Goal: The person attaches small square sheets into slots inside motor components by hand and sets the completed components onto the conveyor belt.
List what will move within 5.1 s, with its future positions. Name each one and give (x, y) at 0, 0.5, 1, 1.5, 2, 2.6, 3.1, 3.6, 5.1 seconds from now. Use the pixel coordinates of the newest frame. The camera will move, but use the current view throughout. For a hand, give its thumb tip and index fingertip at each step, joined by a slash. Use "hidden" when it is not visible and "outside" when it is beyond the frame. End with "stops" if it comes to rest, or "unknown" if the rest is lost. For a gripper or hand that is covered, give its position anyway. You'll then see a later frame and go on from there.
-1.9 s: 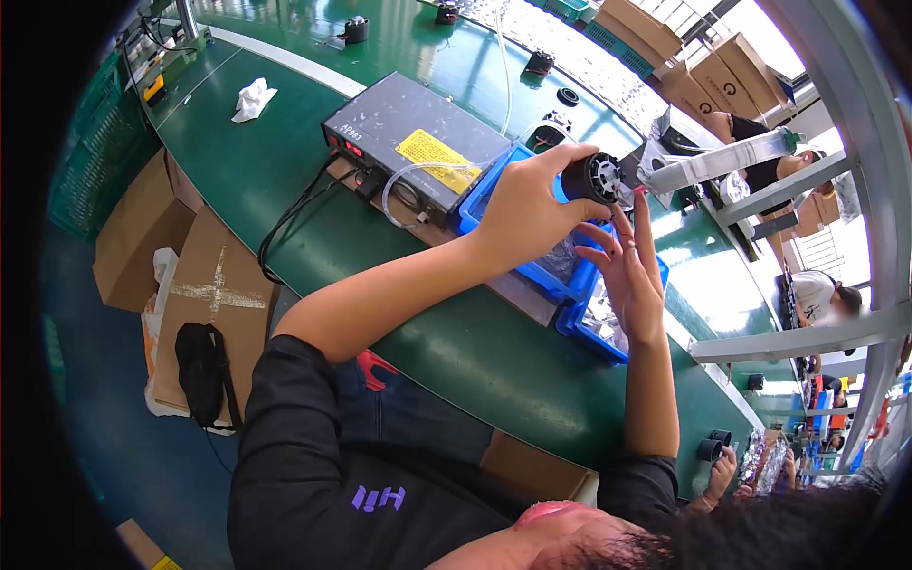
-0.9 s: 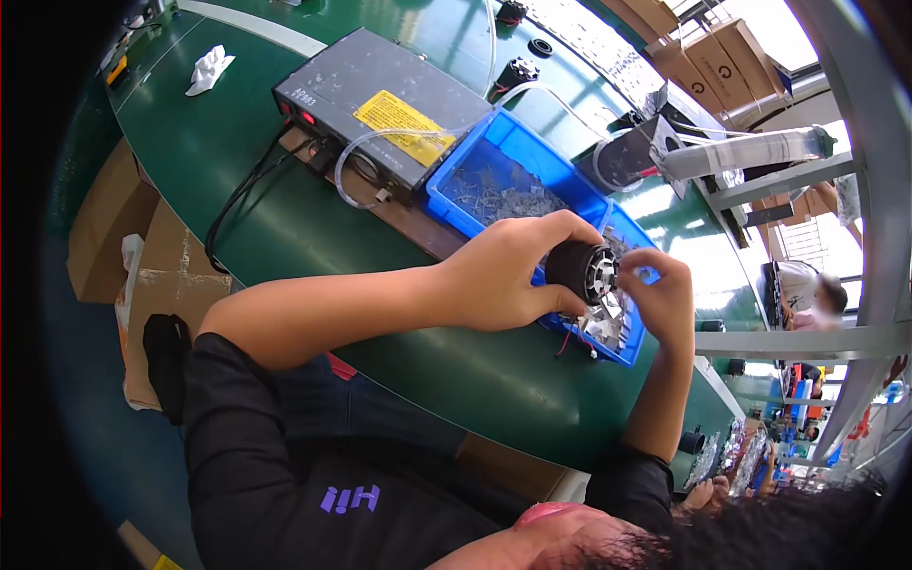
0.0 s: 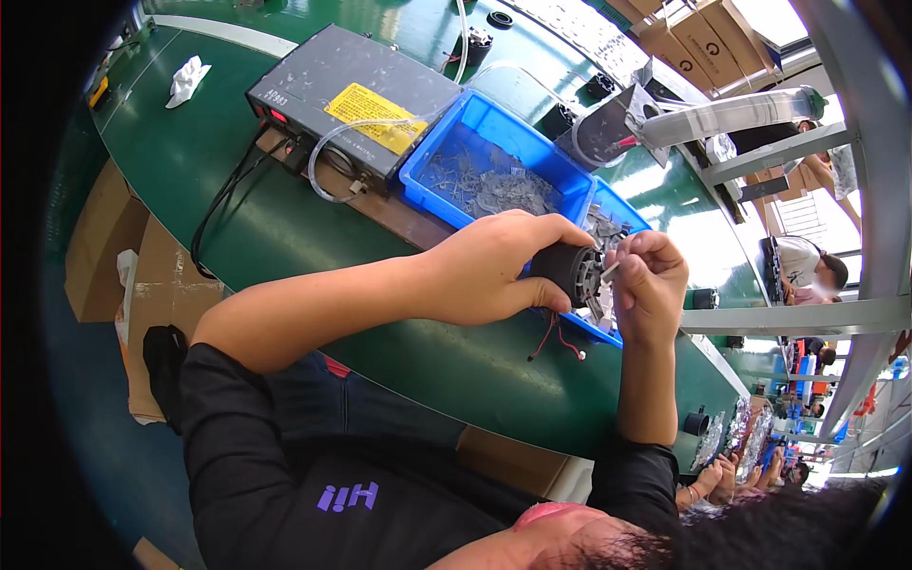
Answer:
black cylindrical motor component: (567, 274) (570, 271) (565, 262) (569, 270) (570, 269) (561, 199) (595, 160) (614, 212) hidden
black cylindrical motor component: (704, 299) (704, 299) (704, 299) (704, 299) (704, 299) (704, 299) (704, 299) (704, 299) (687, 219)
small gray square sheet: (610, 269) (599, 263) (592, 265) hidden hidden hidden hidden hidden hidden
left hand: (546, 300)/(583, 244) (549, 296)/(579, 239) (543, 295)/(575, 232) (542, 294)/(581, 244) (544, 295)/(576, 244) (546, 248)/(557, 188) (582, 200)/(572, 128) (576, 249)/(582, 173) (552, 275)/(579, 246)
right hand: (612, 263)/(631, 250) (597, 277)/(612, 231) (593, 273)/(605, 222) (587, 282)/(603, 237) (589, 281)/(603, 236) (598, 250)/(594, 210) (602, 271)/(612, 196) (589, 266)/(593, 225) (680, 234)/(690, 217)

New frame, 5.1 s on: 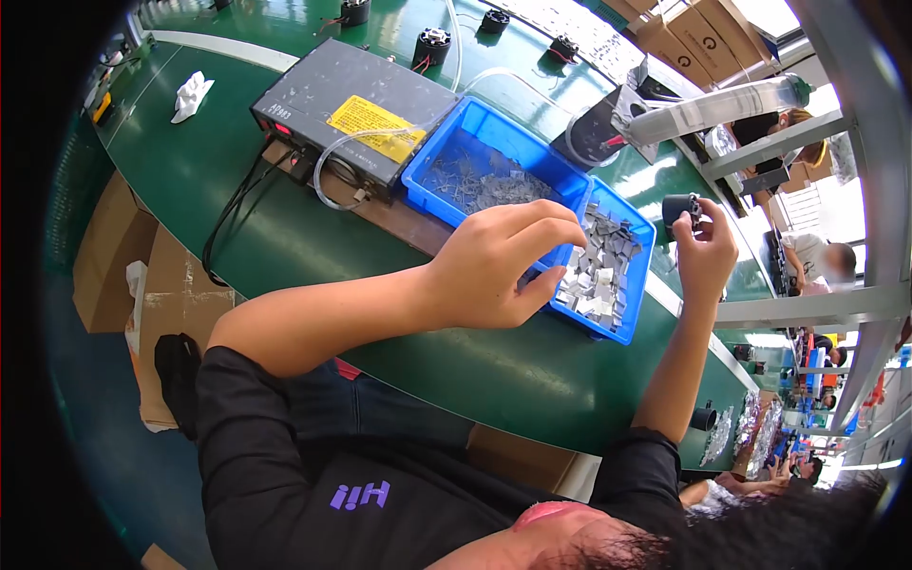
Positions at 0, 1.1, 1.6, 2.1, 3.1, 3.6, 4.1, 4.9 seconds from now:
black cylindrical motor component: (681, 214) (592, 160) (571, 140) (556, 133) (575, 267) (583, 259) (577, 265) (577, 264)
small gray square sheet: hidden hidden hidden hidden (600, 269) (604, 242) hidden hidden
left hand: (550, 273)/(574, 244) (579, 200)/(587, 121) (558, 183)/(564, 104) (550, 182)/(559, 98) (542, 296)/(593, 243) (544, 294)/(586, 233) (544, 291)/(591, 236) (547, 278)/(588, 245)
right hand: (679, 229)/(688, 212) (586, 256)/(626, 181) (571, 257)/(599, 163) (590, 245)/(605, 186) (591, 287)/(602, 272) (602, 295)/(618, 251) (586, 271)/(601, 254) (579, 288)/(596, 272)

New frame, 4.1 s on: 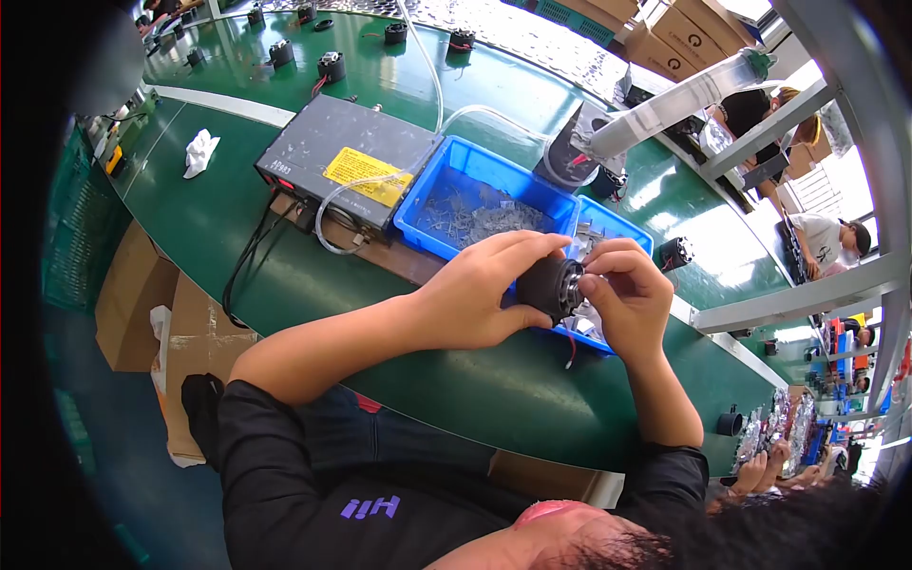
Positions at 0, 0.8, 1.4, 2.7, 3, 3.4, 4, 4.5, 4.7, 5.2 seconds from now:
black cylindrical motor component: (550, 285) (551, 284) (535, 219) (615, 225) (667, 212) (653, 204) (618, 183) stops
black cylindrical motor component: (674, 254) (674, 254) (674, 254) (674, 254) (674, 254) (674, 254) (622, 174) (479, 233) (491, 210) (537, 174)
left hand: (534, 313)/(570, 255) (533, 300)/(564, 264) (533, 260)/(532, 202) (556, 287)/(568, 238) (550, 299)/(566, 284) (556, 328)/(568, 322) (539, 295)/(551, 262) (543, 264)/(548, 194) (553, 242)/(552, 167) (565, 224)/(560, 145)
right hand: (572, 290)/(585, 271) (566, 306)/(579, 290) (581, 261)/(579, 223) (647, 227)/(638, 216) (679, 222)/(675, 220) (632, 206)/(644, 204) (661, 201)/(675, 169) (565, 256)/(566, 223) (579, 230)/(584, 199) (584, 241)/(592, 196)

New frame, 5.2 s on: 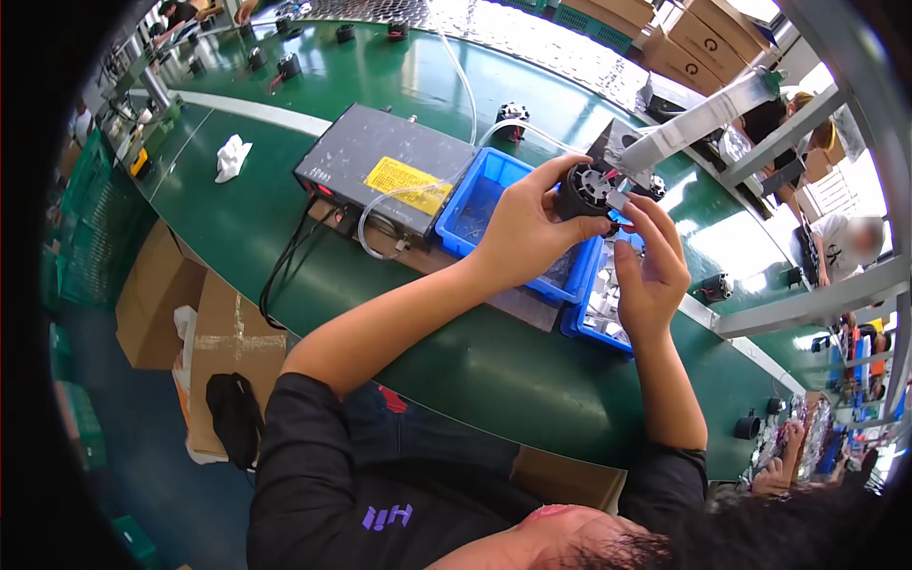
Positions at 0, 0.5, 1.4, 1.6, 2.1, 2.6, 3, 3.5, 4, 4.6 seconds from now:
black cylindrical motor component: (584, 192) (570, 183) (575, 247) (580, 271) (576, 261) (575, 287) (571, 264) (574, 272) (565, 275) (579, 199)
small gray square sheet: hidden hidden hidden hidden (629, 254) (604, 282) hidden hidden hidden hidden
left hand: (597, 234)/(592, 160) (581, 227)/(575, 154) (579, 290)/(580, 212) (569, 304)/(581, 232) (569, 303)/(592, 237) (566, 320)/(595, 262) (572, 309)/(593, 243) (567, 309)/(592, 244) (558, 304)/(584, 247) (598, 235)/(580, 173)
right hand: (615, 249)/(622, 208) (602, 258)/(605, 200) (618, 301)/(613, 279) (607, 292)/(604, 279) (623, 260)/(627, 249) (597, 296)/(602, 269) (600, 286)/(602, 244) (598, 267)/(598, 239) (592, 255)/(591, 236) (615, 240)/(607, 223)

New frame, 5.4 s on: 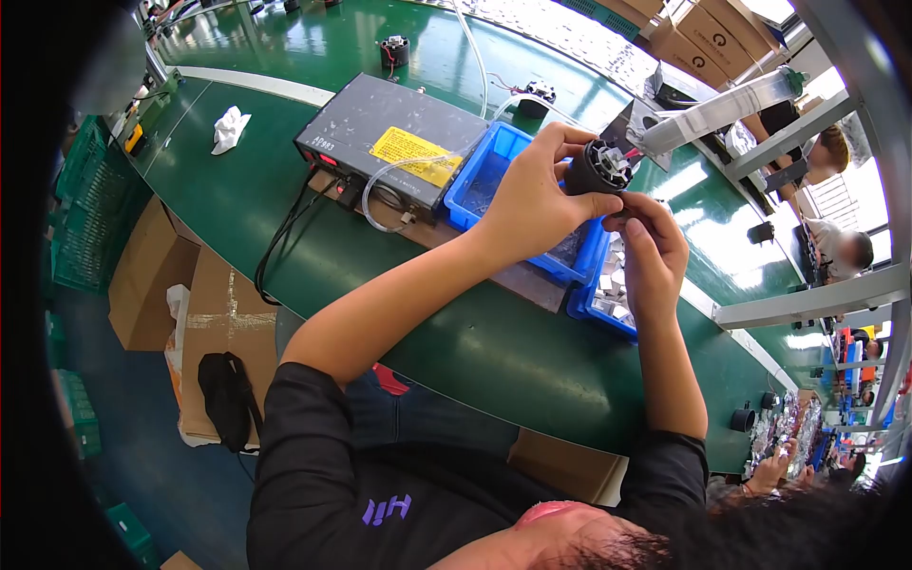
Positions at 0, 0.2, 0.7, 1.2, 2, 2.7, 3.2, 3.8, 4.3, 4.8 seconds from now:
black cylindrical motor component: (598, 168) (604, 187) (696, 211) hidden hidden (558, 95) stops
left hand: (607, 215)/(594, 143) (609, 223)/(596, 159) (604, 293)/(621, 263) (587, 348)/(610, 349) (417, 542)/outside outside (538, 512)/outside (543, 496)/(550, 526) (562, 465)/(562, 467) (551, 469)/(565, 480)
right hand: (627, 225)/(622, 200) (637, 221)/(629, 201) (710, 221)/(705, 218) (623, 201)/(637, 184) (633, 155)/(644, 145) (711, 156)/(704, 159) (710, 257)/(706, 247) (701, 246)/(684, 233) (689, 248)/(681, 236) (705, 249)/(688, 236)

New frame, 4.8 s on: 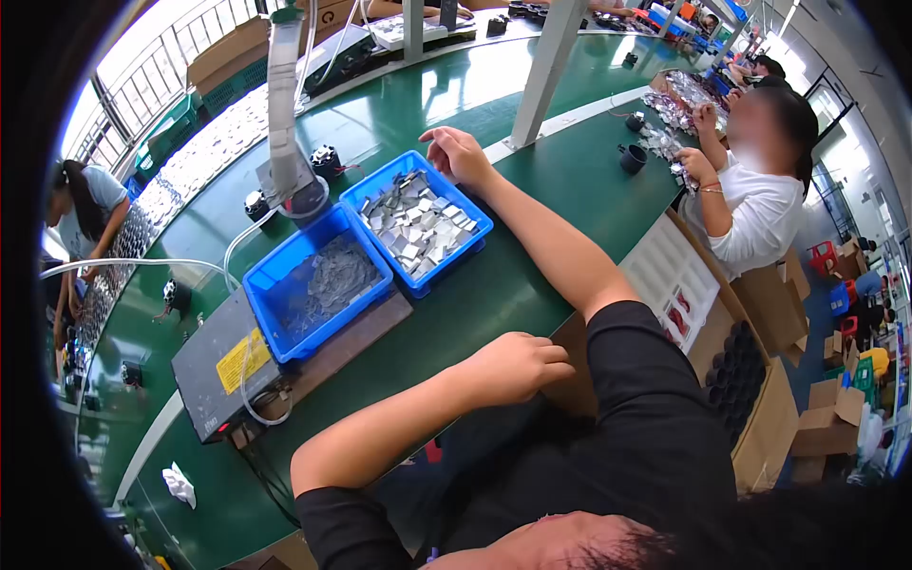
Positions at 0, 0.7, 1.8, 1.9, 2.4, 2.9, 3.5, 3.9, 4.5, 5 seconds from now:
left hand: (548, 380)/(566, 372) outside outside outside outside outside (543, 402)/(543, 397) (542, 419)/(538, 410) (510, 412)/(509, 400) (519, 413)/(511, 400)
right hand: (437, 134)/(420, 144) (407, 141)/(403, 138) (391, 176)/(379, 166) (440, 149)/(429, 140) (431, 148)/(421, 154) (425, 147)/(417, 155) (426, 149)/(418, 157) (428, 152)/(418, 160) (427, 151)/(423, 165) (438, 159)/(429, 147)

